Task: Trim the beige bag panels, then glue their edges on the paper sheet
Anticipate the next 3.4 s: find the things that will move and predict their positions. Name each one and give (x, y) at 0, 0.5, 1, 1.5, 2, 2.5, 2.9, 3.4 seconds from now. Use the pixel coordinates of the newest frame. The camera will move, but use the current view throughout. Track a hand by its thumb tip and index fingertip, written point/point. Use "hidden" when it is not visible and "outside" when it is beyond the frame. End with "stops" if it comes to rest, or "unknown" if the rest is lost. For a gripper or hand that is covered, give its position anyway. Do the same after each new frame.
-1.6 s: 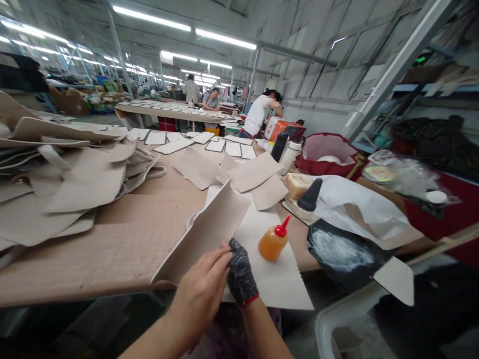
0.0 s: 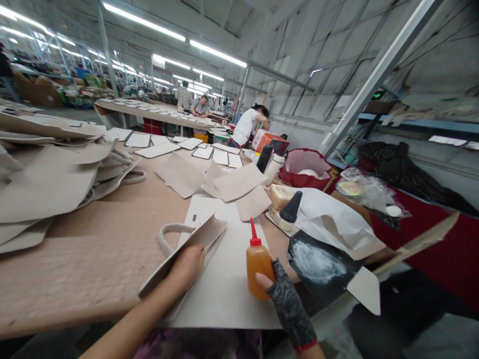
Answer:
amber glue bottle with red nozzle: (259, 267) (256, 272) (253, 254) (252, 245) (250, 254) (245, 272) (240, 290) (238, 307)
right hand: (260, 273)/(265, 253) (271, 272)/(268, 262) (262, 248)/(266, 243) (260, 239)/(264, 235) (259, 246)/(262, 241) (256, 262)/(257, 256) (253, 277)/(254, 269) (250, 290)/(251, 282)

